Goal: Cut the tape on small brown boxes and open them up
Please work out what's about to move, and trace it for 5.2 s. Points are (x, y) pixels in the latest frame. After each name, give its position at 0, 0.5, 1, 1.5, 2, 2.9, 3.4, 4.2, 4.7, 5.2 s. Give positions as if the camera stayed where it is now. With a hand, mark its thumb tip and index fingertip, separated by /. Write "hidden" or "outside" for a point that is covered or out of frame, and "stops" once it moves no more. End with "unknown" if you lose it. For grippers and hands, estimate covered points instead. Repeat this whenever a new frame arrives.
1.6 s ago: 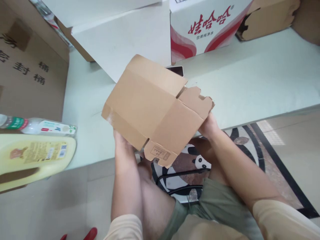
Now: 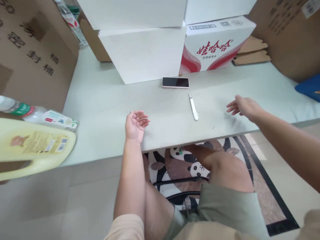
small brown cardboard box: (95, 41) (95, 41) (95, 41) (95, 41) (95, 41) (95, 41) (110, 65) (138, 111) (173, 129) (183, 122)
left hand: (133, 110)/(141, 114) (105, 123)/(115, 125) (88, 124)/(104, 125) (88, 124)/(112, 124) (89, 121)/(110, 122) (92, 125)/(102, 127) (92, 118)/(108, 124) (69, 142)/(69, 134) (152, 150)/(158, 133) (175, 136)/(168, 124)
right hand: (235, 97)/(228, 108) (172, 117)/(172, 116) (136, 135)/(133, 130) (137, 134)/(133, 129) (137, 134)/(133, 129) (112, 98)/(110, 95) unknown

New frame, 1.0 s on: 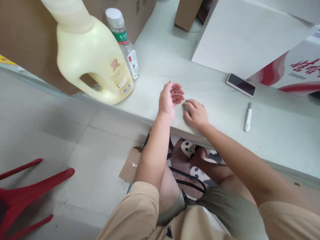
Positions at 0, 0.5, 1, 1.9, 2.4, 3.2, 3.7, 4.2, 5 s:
small brown cardboard box: (187, 13) (187, 13) (187, 13) (187, 13) (192, 40) (200, 90) (232, 123) (238, 121) (242, 129)
left hand: (169, 76)/(179, 86) (170, 76)/(187, 89) (167, 75)/(182, 86) (161, 80)/(169, 86) (172, 72)/(178, 87) (148, 83)/(147, 77) (237, 131)/(231, 119) (255, 131)/(241, 116) (262, 151)/(260, 127)
right hand: (185, 111)/(181, 105) (185, 111)/(182, 104) (186, 111)/(182, 105) (182, 64)/(179, 60) unknown

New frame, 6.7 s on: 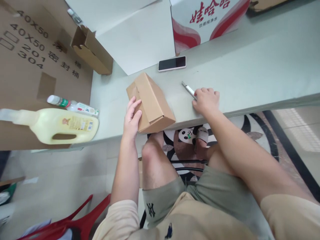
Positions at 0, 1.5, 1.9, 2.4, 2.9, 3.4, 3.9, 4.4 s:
white utility knife: (190, 91) (225, 98) (223, 101) (219, 87) (202, 98) stops
small brown cardboard box: (150, 103) (198, 88) (197, 89) (176, 106) (162, 112) (162, 110) (168, 122) (156, 121)
left hand: (142, 111)/(141, 102) (212, 108)/(216, 98) (202, 104)/(210, 100) (158, 111)/(158, 108) (136, 127)/(138, 123) (140, 129)/(137, 122) (141, 124)/(143, 127) (122, 128)/(128, 121)
right hand: (194, 100)/(194, 97) (219, 102)/(211, 94) (220, 105)/(209, 100) (211, 100)/(212, 85) (185, 127)/(182, 102) (180, 117)/(182, 108) (198, 109)/(199, 115) (196, 103)/(193, 101)

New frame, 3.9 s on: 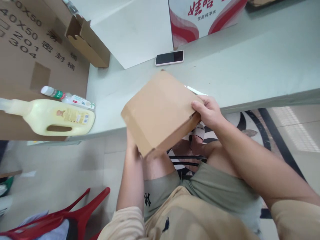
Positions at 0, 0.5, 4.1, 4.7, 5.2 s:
white utility knife: (195, 91) (195, 91) (212, 67) (214, 110) (208, 100)
small brown cardboard box: (161, 113) (149, 113) outside stops
small brown cardboard box: hidden hidden (172, 95) (174, 100) (187, 98)
left hand: (136, 118)/(138, 120) (117, 121)/(123, 114) (150, 101)/(142, 94) (156, 110)/(156, 93) (151, 75)/(146, 73)
right hand: (191, 100)/(192, 109) (190, 97)/(188, 95) (202, 79)/(196, 79) (197, 107)/(203, 97) (196, 100)/(194, 95)

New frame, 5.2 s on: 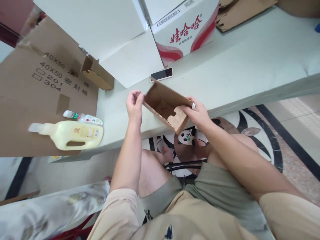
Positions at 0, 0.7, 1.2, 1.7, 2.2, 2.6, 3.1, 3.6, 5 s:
white utility knife: (193, 105) (192, 109) (187, 110) (191, 118) (214, 102) (206, 97) (225, 86) (216, 94) (201, 105)
small brown cardboard box: (167, 107) (167, 115) (151, 90) (171, 99) (171, 110) stops
left hand: (142, 93)/(140, 91) (148, 101)/(151, 101) (136, 103)/(145, 102) (156, 110)/(155, 112) (162, 93)/(162, 86) (156, 95)/(161, 83) (158, 94)/(162, 84) stops
right hand: (182, 107)/(180, 102) (181, 107)/(180, 108) (182, 103)/(175, 90) (180, 116)/(172, 110) (214, 89)/(199, 101) (203, 89)/(209, 90) (202, 89)/(201, 88) (198, 89)/(191, 91) (194, 95)/(182, 104)

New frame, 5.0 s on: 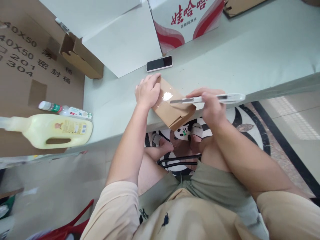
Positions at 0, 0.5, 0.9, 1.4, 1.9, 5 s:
white utility knife: (210, 99) (184, 94) (178, 86) stops
small brown cardboard box: (173, 105) (154, 110) (157, 103) (160, 91) (146, 89) hidden
left hand: (158, 84)/(163, 75) (133, 98)/(132, 86) unknown
right hand: (203, 87)/(187, 98) (187, 102)/(182, 88) (179, 100)/(174, 105) (177, 86)/(175, 87) (168, 93)/(165, 89) unknown

